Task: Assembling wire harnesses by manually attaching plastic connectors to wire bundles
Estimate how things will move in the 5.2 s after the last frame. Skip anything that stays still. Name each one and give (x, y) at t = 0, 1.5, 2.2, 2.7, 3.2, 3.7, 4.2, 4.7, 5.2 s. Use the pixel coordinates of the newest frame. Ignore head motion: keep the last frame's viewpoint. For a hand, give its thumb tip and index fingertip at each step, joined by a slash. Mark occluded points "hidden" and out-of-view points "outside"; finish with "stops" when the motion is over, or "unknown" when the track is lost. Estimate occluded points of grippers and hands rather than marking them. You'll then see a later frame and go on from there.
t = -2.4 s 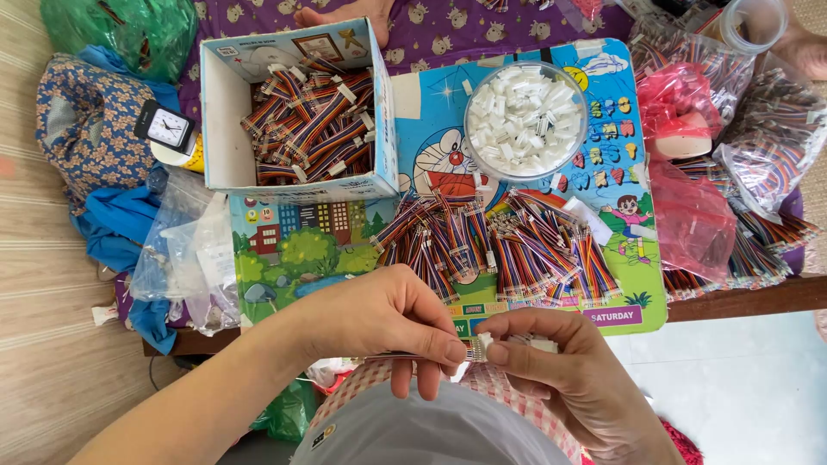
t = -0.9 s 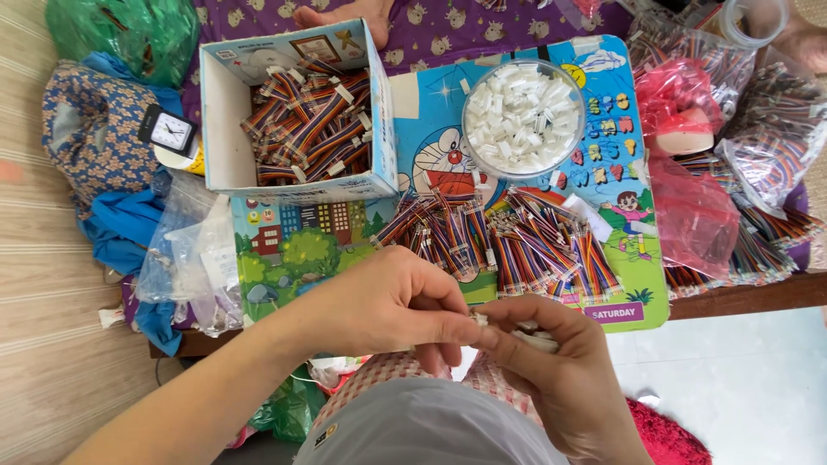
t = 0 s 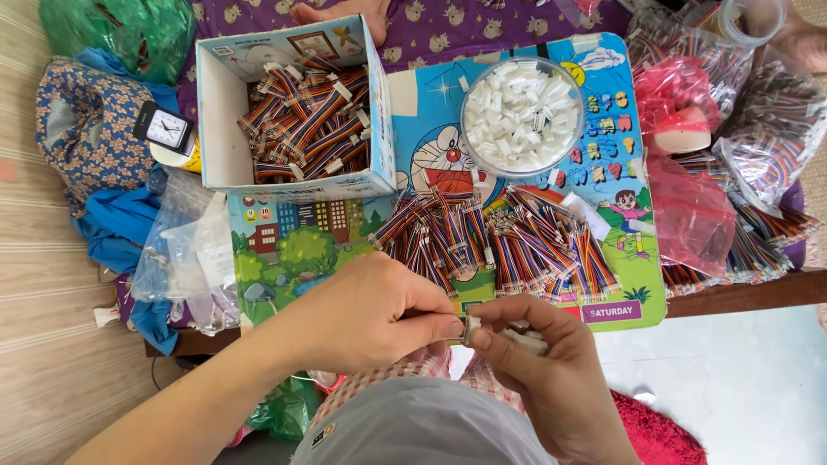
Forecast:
multicolored ribbon wire bundle: (413, 336) (397, 242) (296, 101) stops
multicolored ribbon wire bundle: hidden hidden hidden (421, 269) (443, 248) (445, 316) (441, 344) (442, 344) (433, 329)
handful of white plastic connectors: (525, 338) hidden (487, 343) (458, 331) hidden hidden hidden hidden (521, 340)
white plastic connector: (472, 328) (444, 235) hidden hidden hidden hidden hidden hidden hidden
left hand: (458, 328)/(446, 355) (415, 243)/(412, 265) (386, 229)/(375, 244) (430, 279)/(413, 296) (455, 287)/(433, 314) (476, 307)/(498, 304) (480, 326)/(490, 342) (482, 329)/(489, 347) (467, 320)/(480, 334)
right hand: (475, 341)/(478, 317) (500, 295)/(469, 287) (460, 307)/(441, 297) (436, 283)/(430, 318) (448, 291)/(441, 310) (510, 281)/(488, 266) (492, 289)/(467, 286) (487, 299)/(466, 293) (507, 305)/(492, 283)

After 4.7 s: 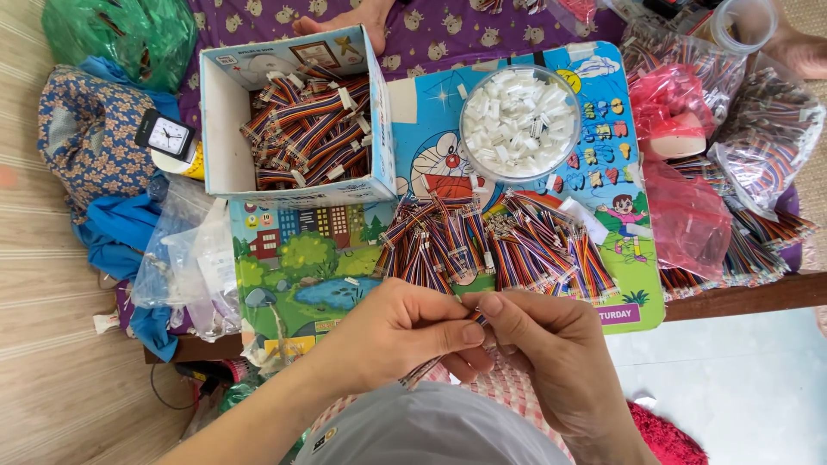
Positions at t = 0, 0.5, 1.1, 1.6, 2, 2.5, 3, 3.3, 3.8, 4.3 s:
multicolored ribbon wire bundle: (442, 349) (433, 333) (426, 344) (427, 371) (422, 361) (411, 358) (386, 353) (399, 352) (407, 342) (420, 332)
white plastic connector: hidden (499, 321) (476, 326) (467, 353) (473, 347) (477, 349) (471, 347) (472, 343) (467, 339) (475, 326)
left hand: (481, 334)/(488, 351) (466, 324)/(479, 338) (464, 341)/(473, 351) (467, 402)/(465, 413) (459, 391)/(460, 402) (457, 364)/(444, 383) (451, 354)/(435, 376) (455, 356)/(440, 373) (455, 346)/(433, 364) (452, 314)/(437, 350)
right hand: (486, 304)/(465, 298) (506, 309)/(491, 288) (489, 332)/(477, 319) (475, 359)/(452, 329) (477, 359)/(458, 315) (484, 355)/(473, 335) (479, 357)/(468, 334) (477, 353)/(471, 331) (464, 350)/(465, 331) (480, 333)/(474, 316)

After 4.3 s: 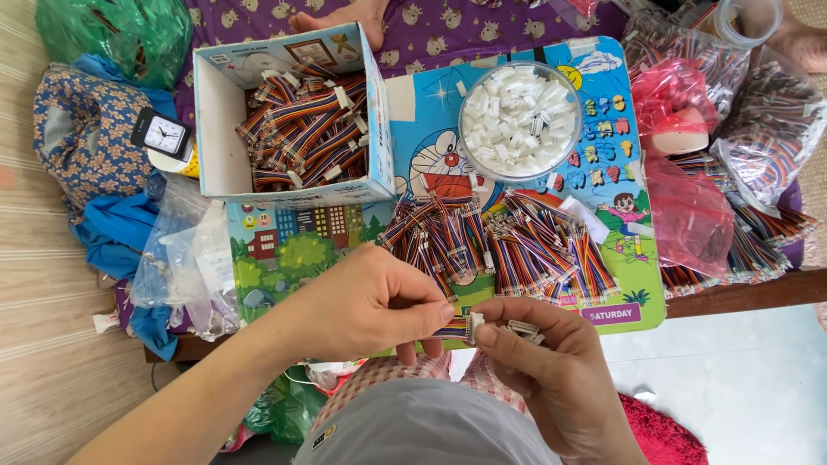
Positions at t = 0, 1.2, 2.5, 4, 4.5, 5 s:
multicolored ribbon wire bundle: (420, 332) (418, 334) (377, 203) (324, 129) stops
multicolored ribbon wire bundle: hidden hidden hidden (455, 259) (455, 316) (460, 352)
white plastic connector: (476, 325) (468, 322) (422, 189) hidden hidden hidden
left hand: (453, 315)/(438, 351) (454, 324)/(408, 336) (398, 188)/(411, 195) (474, 303)/(493, 295) (485, 304)/(500, 318) (490, 344)/(477, 371)
right hand: (481, 333)/(474, 315) (464, 332)/(466, 320) (500, 281)/(496, 288) (469, 309)/(493, 356) (514, 294)/(493, 284) (501, 309)/(469, 306)

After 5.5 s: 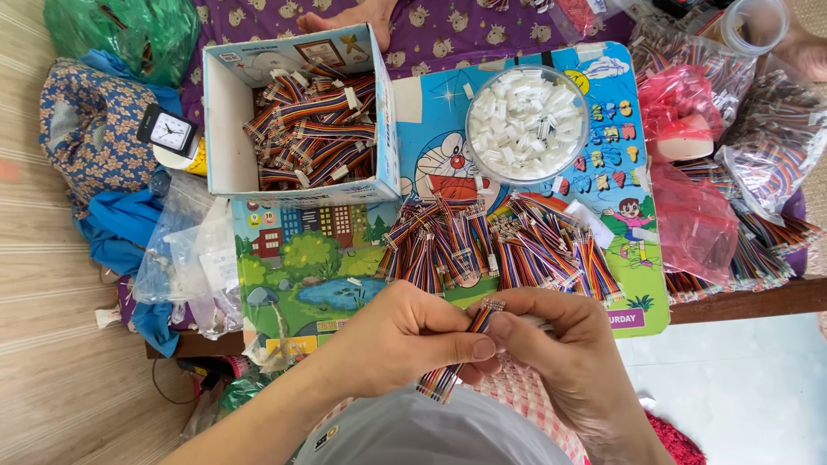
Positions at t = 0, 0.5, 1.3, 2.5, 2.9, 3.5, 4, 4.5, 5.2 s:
multicolored ribbon wire bundle: (461, 351) (454, 361) (443, 321) (423, 357) (418, 352) (417, 340) (413, 336) (431, 338) (422, 331)
white plastic connector: hidden hidden hidden (492, 344) (485, 343) (482, 332) (469, 331) (480, 329) (468, 323)
left hand: (493, 348)/(479, 372) (489, 347)/(479, 370) (477, 312)/(485, 333) (469, 356)/(461, 375) (466, 359)/(444, 380) (464, 344)/(451, 366) (457, 342)/(441, 364) (473, 318)/(463, 350) (453, 325)/(424, 357)
right hand: (491, 322)/(477, 311) (485, 304)/(464, 303) (527, 305)/(479, 253) (502, 353)/(488, 330) (498, 351)/(484, 328) (484, 340)/(482, 318) (467, 344)/(466, 326) (480, 336)/(474, 317) (461, 331)/(461, 320)

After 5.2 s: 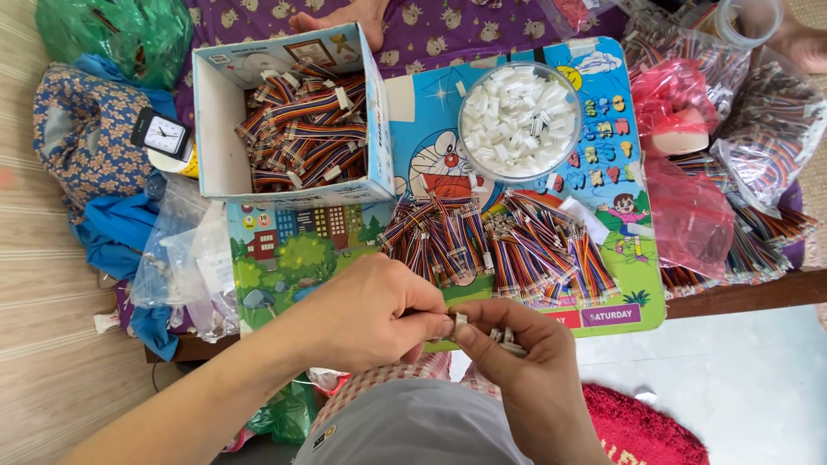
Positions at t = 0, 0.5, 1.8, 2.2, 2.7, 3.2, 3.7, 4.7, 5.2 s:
multicolored ribbon wire bundle: (411, 332) (293, 109) stops
multicolored ribbon wire bundle: hidden hidden (435, 323) (441, 356) (432, 332) (429, 348) (426, 348) (410, 357) (407, 357)
handful of white plastic connectors: (508, 341) hidden hidden hidden (504, 327) (511, 335) (517, 338) (529, 343) (526, 345)
white plastic connector: hidden hidden hidden hidden hidden (490, 311) (470, 331) (475, 347) (475, 350)
left hand: (444, 325)/(415, 357) (393, 199)/(390, 207) (462, 292)/(484, 298) (485, 341)/(485, 356) (465, 327)/(465, 340) (462, 356)/(461, 371) (461, 349)/(467, 363) (458, 360)/(440, 382) (456, 359)/(441, 381)
right hand: (453, 330)/(453, 319) (523, 285)/(509, 292) (497, 321)/(479, 303) (478, 305)/(468, 302) (500, 304)/(485, 284) (499, 305)/(481, 298) (478, 332)/(482, 333) (483, 351)/(472, 333) (484, 354)/(475, 332)

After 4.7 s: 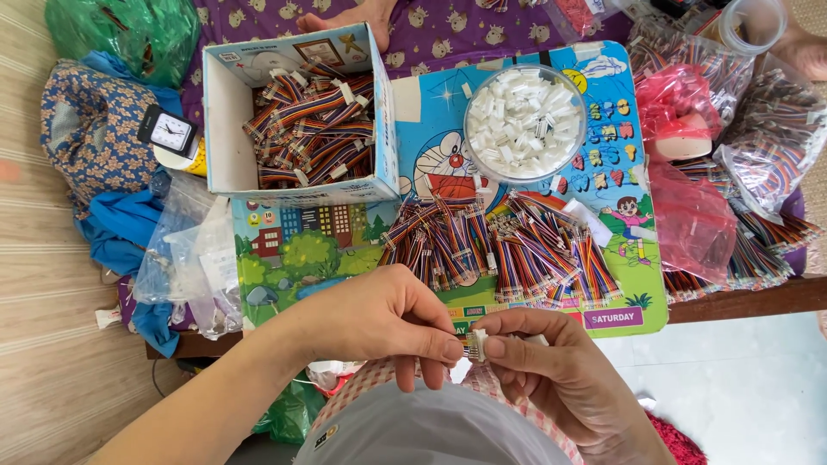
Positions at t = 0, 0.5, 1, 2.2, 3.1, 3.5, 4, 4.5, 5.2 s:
multicolored ribbon wire bundle: (416, 351) (413, 352) (416, 351) (413, 346) (412, 332) (411, 331) (413, 331) (340, 161) (334, 157)
handful of white plastic connectors: (534, 341) (531, 342) (530, 340) (527, 347) (523, 338) (526, 333) (506, 337) (532, 333) hidden
white plastic connector: (479, 344) (479, 347) (478, 343) (476, 346) (473, 322) (477, 318) (465, 321) hidden hidden
left hand: (464, 355)/(446, 376) (461, 354)/(446, 376) (460, 354)/(442, 373) (457, 343)/(444, 367) (458, 330)/(442, 361) (459, 321)/(443, 348) (449, 318)/(422, 343) (385, 171)/(376, 168) (443, 280)/(410, 292)
right hand: (487, 348)/(476, 330) (488, 351)/(480, 330) (488, 345)/(482, 327) (485, 349)/(482, 339) (472, 331)/(478, 323) (482, 326)/(483, 317) (459, 328)/(463, 321) (520, 285)/(503, 299) (459, 317)/(445, 315)

